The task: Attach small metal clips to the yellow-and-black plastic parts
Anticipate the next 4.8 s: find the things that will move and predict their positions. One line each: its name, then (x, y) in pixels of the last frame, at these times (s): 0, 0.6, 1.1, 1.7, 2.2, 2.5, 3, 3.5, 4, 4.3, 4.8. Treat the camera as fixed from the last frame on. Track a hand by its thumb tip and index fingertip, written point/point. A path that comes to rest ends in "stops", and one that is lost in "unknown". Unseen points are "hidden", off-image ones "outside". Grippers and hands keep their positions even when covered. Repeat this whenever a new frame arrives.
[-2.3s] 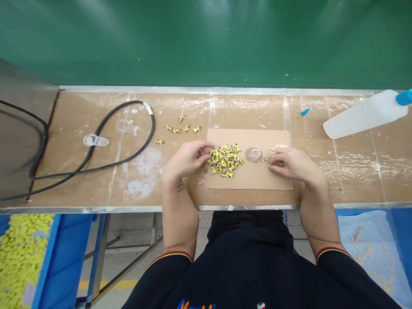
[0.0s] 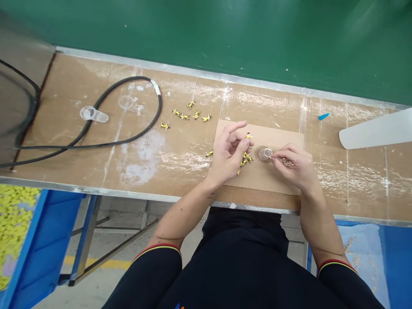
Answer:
yellow-and-black plastic part: (248, 136) (250, 142) (254, 143) (271, 163) (274, 166) stops
small pale clip: (270, 156) (269, 156) (269, 156) (280, 162) (277, 164) hidden hidden hidden hidden hidden hidden
left hand: (250, 140)/(248, 126) (258, 146)/(253, 132) (257, 146)/(256, 141) (275, 166)/(272, 158) (277, 169)/(275, 162) (278, 169)/(273, 161) (276, 169)/(272, 159) (276, 167)/(271, 158) (275, 168)/(271, 157) (273, 168)/(273, 158) (271, 169)/(273, 157)
right hand: (275, 157)/(271, 160) (272, 156)/(269, 160) (272, 157)/(269, 160) (279, 163)/(281, 165) (274, 165)/(276, 169) (274, 166)/(276, 169) (273, 165)/(274, 167) (272, 166)/(273, 169) (272, 167)/(274, 169) stops

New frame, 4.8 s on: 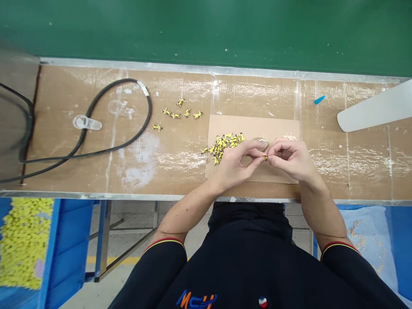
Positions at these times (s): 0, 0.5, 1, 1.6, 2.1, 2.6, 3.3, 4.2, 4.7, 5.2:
yellow-and-black plastic part: (266, 158) (265, 158) (265, 158) (264, 159) (265, 159) (264, 159) (264, 154) (177, 123) stops
left hand: (265, 160)/(266, 148) (261, 159)/(268, 153) (259, 158)/(267, 153) (264, 163)/(265, 161) (264, 164)/(266, 159) (265, 163)/(266, 159) (261, 157)/(263, 154) (217, 148)/(220, 139) (215, 144)/(220, 144) (217, 139)/(221, 136)
right hand: (264, 160)/(268, 160) (268, 160)/(269, 162) (267, 161)/(268, 162) (263, 168)/(269, 165) (263, 168)/(268, 169) (261, 167)/(266, 170) (262, 163)/(265, 165) (289, 148)/(287, 150) (279, 154)/(281, 160) (278, 156)/(279, 160)

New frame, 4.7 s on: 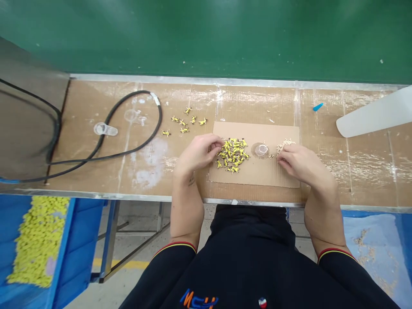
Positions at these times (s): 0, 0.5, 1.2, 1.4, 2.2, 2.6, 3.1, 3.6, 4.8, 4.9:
yellow-and-black plastic part: hidden hidden (227, 143) hidden hidden hidden hidden (228, 133) (262, 158) (263, 159)
small pale clip: hidden hidden hidden (277, 160) (265, 164) (265, 160) (268, 150) (266, 151) (276, 159) (276, 160)
left hand: (218, 149)/(223, 149) (220, 144)/(224, 142) (229, 144)/(233, 142) (247, 154)/(261, 158) (265, 166)/(263, 169) (263, 162)/(260, 162) (229, 143)/(229, 141) (234, 132)/(238, 127) (265, 163)/(257, 157) (265, 164)/(256, 162)
right hand: (279, 159)/(281, 164) (279, 161)/(280, 164) (288, 153)/(288, 161) (277, 162)/(280, 164) (263, 167)/(265, 166) (267, 160)/(267, 165) (271, 151)/(268, 153) (268, 152)/(267, 154) (275, 159)/(276, 162) (275, 159)/(276, 163)

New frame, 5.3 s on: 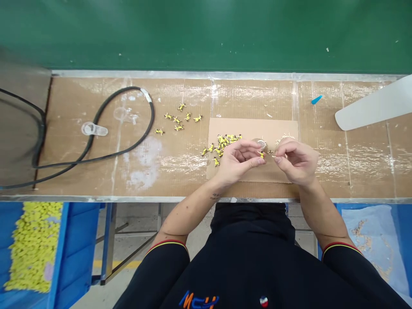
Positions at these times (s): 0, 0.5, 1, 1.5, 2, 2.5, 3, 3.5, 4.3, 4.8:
yellow-and-black plastic part: (263, 154) (264, 159) (264, 158) (266, 158) (265, 162) (267, 161) (265, 162) (264, 160) (180, 127) (189, 124)
left hand: (267, 164)/(259, 149) (268, 165)/(258, 161) (269, 165)/(260, 161) (266, 161)/(266, 161) (265, 165)/(260, 152) (264, 163)/(265, 153) (263, 166)/(265, 164) (262, 163)/(264, 161) (184, 130)/(182, 123) (207, 155)/(206, 150)
right hand: (272, 157)/(274, 161) (265, 161)/(266, 163) (265, 159)/(266, 162) (265, 159)/(267, 162) (263, 163)/(267, 166) (265, 164)/(267, 161) (265, 171)/(271, 170) (262, 168)/(268, 171) (272, 161)/(274, 159) (289, 145)/(287, 147)

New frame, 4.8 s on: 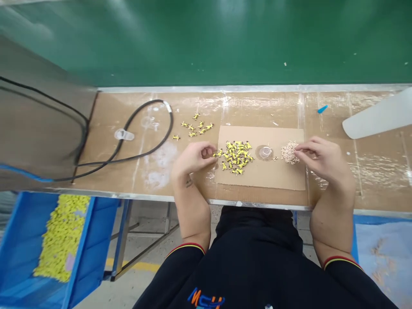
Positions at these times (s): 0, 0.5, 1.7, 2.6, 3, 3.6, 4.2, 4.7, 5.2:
yellow-and-black plastic part: (217, 154) hidden hidden hidden hidden (243, 144) (256, 154) (267, 163) (269, 163)
left hand: (217, 159)/(216, 155) (209, 147)/(216, 145) (257, 163)/(254, 163) (269, 165)/(267, 167) (265, 164)/(262, 157) (247, 146)/(244, 147) (250, 146)/(251, 141) (270, 163)/(270, 158) (271, 165)/(272, 161)
right hand: (295, 152)/(293, 153) (283, 156)/(281, 161) (275, 165)/(286, 151) (268, 165)/(270, 168) (272, 160)/(272, 164) (272, 155)/(271, 158) (274, 155)/(272, 159) (275, 162)/(278, 166) (271, 165)/(272, 168)

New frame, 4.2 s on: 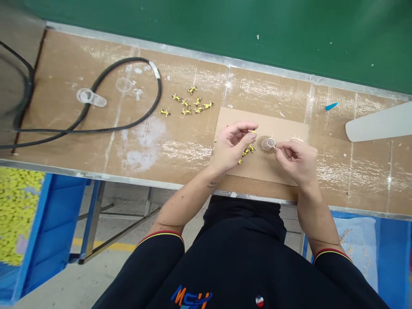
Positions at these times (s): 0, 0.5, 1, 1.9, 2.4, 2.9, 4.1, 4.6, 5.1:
yellow-and-black plastic part: (260, 145) (271, 156) (273, 157) (273, 157) (273, 158) (272, 159) (170, 120) stops
yellow-and-black plastic part: hidden hidden hidden hidden hidden hidden hidden (233, 131) (260, 158)
small pale clip: (274, 147) (282, 155) hidden hidden hidden hidden hidden hidden hidden
left hand: (259, 136)/(257, 129) (277, 157)/(276, 151) (277, 160)/(278, 155) (273, 158)/(280, 157) (270, 161)/(279, 162) (273, 161)/(275, 162) (232, 136)/(237, 135) (229, 133)/(239, 127) (257, 157)/(257, 158)
right hand: (277, 149)/(275, 152) (280, 157)/(282, 160) (275, 159)/(276, 162) (273, 159)/(275, 161) (271, 162)/(275, 165) (276, 165)/(279, 160) (287, 145)/(283, 143) (288, 146)/(286, 149) (283, 165)/(282, 164)

